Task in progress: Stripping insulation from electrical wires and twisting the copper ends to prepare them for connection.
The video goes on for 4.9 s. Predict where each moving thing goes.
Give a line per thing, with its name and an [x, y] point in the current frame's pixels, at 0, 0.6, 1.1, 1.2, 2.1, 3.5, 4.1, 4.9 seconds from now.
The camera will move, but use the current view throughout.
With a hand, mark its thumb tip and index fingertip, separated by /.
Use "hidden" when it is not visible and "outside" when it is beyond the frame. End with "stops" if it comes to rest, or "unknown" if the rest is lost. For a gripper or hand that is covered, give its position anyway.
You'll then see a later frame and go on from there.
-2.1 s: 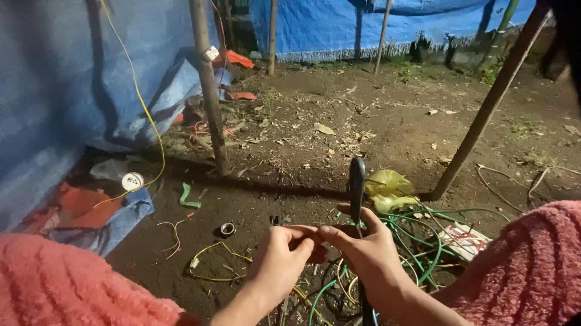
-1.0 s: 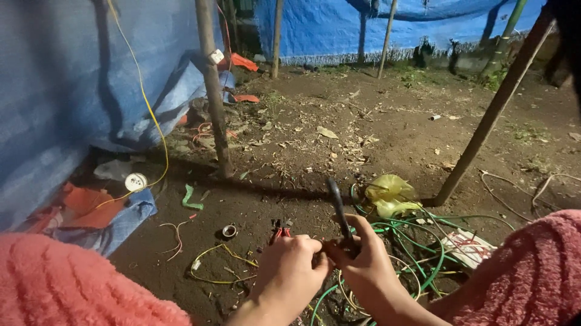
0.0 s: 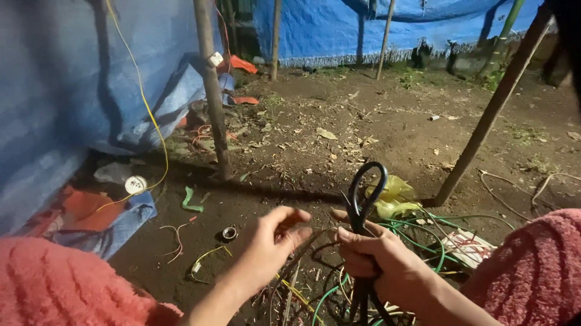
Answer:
black-handled scissors: [360, 237] [366, 239] [366, 243] [367, 243] [369, 242] [331, 245] [330, 245] [323, 245]
gray cable with colored inner wires: [313, 235] [314, 228] [314, 226] [314, 229] [317, 227] [291, 231] stops
left hand: [305, 232]/[312, 220] [325, 237]/[332, 218] [318, 231]/[324, 218] [318, 233]/[325, 223] [319, 230]/[328, 222] [301, 222]/[303, 235] [301, 220]/[293, 247] [296, 215]/[295, 246]
right hand: [345, 233]/[335, 216] [353, 222]/[351, 228] [355, 220]/[344, 226] [357, 219]/[345, 219] [357, 219]/[340, 207] [325, 234]/[320, 189] [322, 236]/[318, 188] [316, 235]/[309, 200]

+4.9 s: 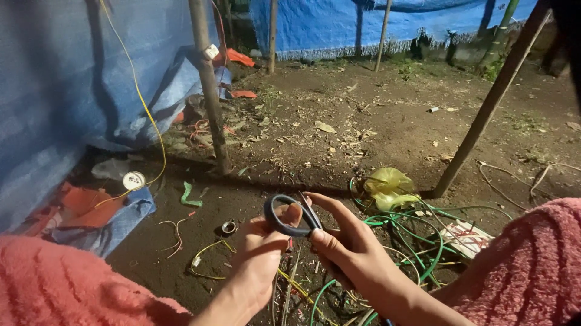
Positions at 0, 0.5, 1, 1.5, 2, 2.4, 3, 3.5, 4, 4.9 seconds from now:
black-handled scissors: [320, 240] [322, 240] [321, 239] [321, 239] [320, 239] [319, 239] [364, 234] [363, 235] [354, 236] [347, 241]
gray cable with colored inner wires: [285, 225] [290, 223] [287, 224] [288, 224] [288, 224] [287, 224] [302, 219] [309, 226] [315, 233] [313, 240]
left hand: [292, 210]/[292, 241] [295, 209]/[305, 236] [294, 217]/[298, 236] [297, 210]/[297, 239] [295, 219]/[294, 239] [295, 212]/[296, 231] [305, 225]/[319, 219] [312, 215]/[329, 244] [317, 232]/[322, 254] [313, 238]/[310, 256]
right hand: [312, 229]/[306, 194] [316, 231]/[313, 193] [314, 231]/[307, 196] [316, 233]/[309, 201] [315, 232]/[310, 198] [314, 233]/[307, 203] [375, 190]/[329, 188] [345, 215]/[331, 198] [334, 225]/[325, 224] [321, 248]/[321, 213]

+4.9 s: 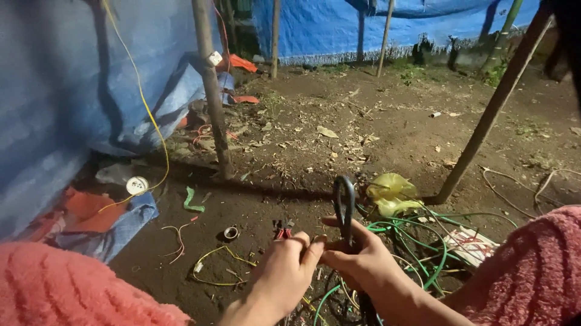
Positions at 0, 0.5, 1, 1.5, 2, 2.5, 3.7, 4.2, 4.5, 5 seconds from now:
black-handled scissors: [350, 249] [350, 245] [347, 245] [333, 249] [333, 248] [336, 245] [342, 242] [345, 242] [345, 246] [346, 251]
gray cable with colored inner wires: [316, 248] [314, 247] [311, 255] [313, 260] [312, 259] [310, 252] [312, 249] [313, 251] [311, 249] [318, 251]
left hand: [316, 245]/[313, 264] [311, 245]/[319, 249] [309, 249]/[309, 275] [317, 277]/[317, 284] [310, 281]/[317, 283] [308, 261]/[307, 241] [316, 261]/[306, 243] [316, 258]/[308, 245] [307, 251]/[298, 240] [314, 265]/[312, 246]
right hand: [324, 256]/[323, 221] [321, 250]/[316, 215] [327, 251]/[316, 224] [323, 264]/[305, 235] [319, 263]/[309, 238] [320, 258]/[312, 234] [324, 245]/[330, 242] [325, 244]/[324, 236] [320, 248]/[315, 231] [326, 256]/[315, 246]

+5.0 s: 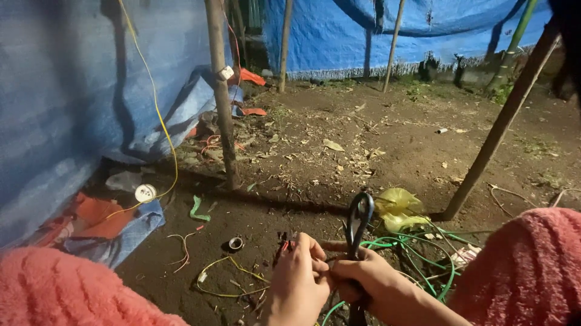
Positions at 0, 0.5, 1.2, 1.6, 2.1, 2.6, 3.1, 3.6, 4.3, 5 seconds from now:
black-handled scissors: [353, 264] [352, 261] [353, 260] [367, 256] [369, 255] [363, 259] [356, 266] [355, 262] [352, 259] [341, 266]
gray cable with colored inner wires: [325, 264] [326, 262] [313, 259] [312, 259] [314, 248] [287, 217] [303, 226] [307, 227] [305, 230] [308, 245]
left hand: [321, 277]/[319, 259] [322, 268]/[314, 258] [304, 260]/[296, 238] [303, 240]/[301, 226] [314, 249]/[320, 249] [285, 239]/[288, 211] [293, 253]/[301, 214] [300, 243]/[305, 214] [304, 239]/[310, 235] [333, 251]/[321, 260]
right hand: [333, 269]/[322, 259] [337, 266]/[330, 247] [335, 270]/[328, 243] [350, 245]/[341, 216] [356, 241]/[346, 218] [389, 205]/[327, 225] [370, 224]/[329, 230] [372, 222]/[343, 241] [364, 225]/[366, 266] [334, 248]/[329, 263]

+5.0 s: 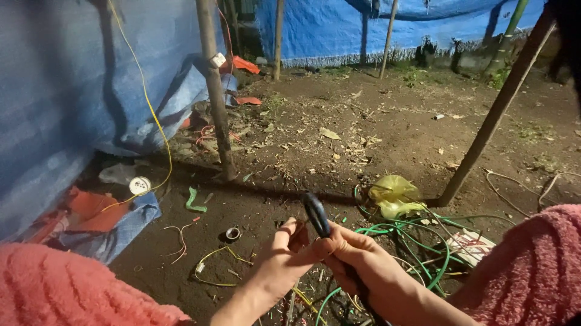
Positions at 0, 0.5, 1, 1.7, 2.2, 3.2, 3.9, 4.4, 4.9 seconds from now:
black-handled scissors: [336, 254] [328, 252] [329, 248] [360, 225] [367, 240] [362, 245] [367, 247] [371, 246] [372, 244]
gray cable with colored inner wires: [302, 234] [303, 237] [301, 238] [294, 217] [295, 211] [320, 240] [329, 245] stops
left hand: [328, 239]/[316, 248] [331, 237]/[321, 246] [332, 237]/[326, 242] [308, 211]/[307, 236] [300, 213]/[303, 189] [317, 246]/[331, 221] [329, 247]/[315, 206] [335, 249]/[342, 253] [325, 245]/[332, 254]
right hand: [329, 236]/[324, 251] [323, 240]/[314, 214] [323, 238]/[316, 211] [351, 224]/[350, 200] [370, 208]/[363, 222] [341, 234]/[336, 225] [349, 236]/[342, 209] [351, 236]/[357, 199] [351, 238]/[357, 197]

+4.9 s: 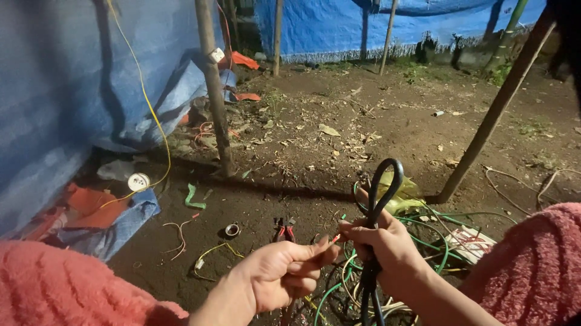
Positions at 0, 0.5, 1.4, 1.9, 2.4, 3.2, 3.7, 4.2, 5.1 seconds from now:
black-handled scissors: [370, 240] [409, 240] [346, 251] [348, 251] [338, 240] [334, 240] [374, 246] [367, 252] [327, 211]
gray cable with colored inner wires: [330, 243] [315, 245] [308, 212] [308, 210] [297, 209] [300, 215] [286, 209] [280, 233] [252, 226]
left hand: [323, 240]/[331, 250] [309, 249]/[321, 255] [311, 214]/[319, 213] [308, 215]/[305, 211] [293, 211]/[301, 208] [301, 218]/[305, 210] [288, 210]/[296, 207] [304, 218]/[304, 259] [271, 205]/[285, 226]
right hand: [350, 234]/[356, 193] [392, 207]/[390, 201] [320, 239]/[311, 217] [321, 241]/[310, 220] [338, 215]/[317, 194] [333, 216]/[309, 207] [363, 220]/[355, 212] [349, 242]/[311, 205] [367, 222]/[373, 225]

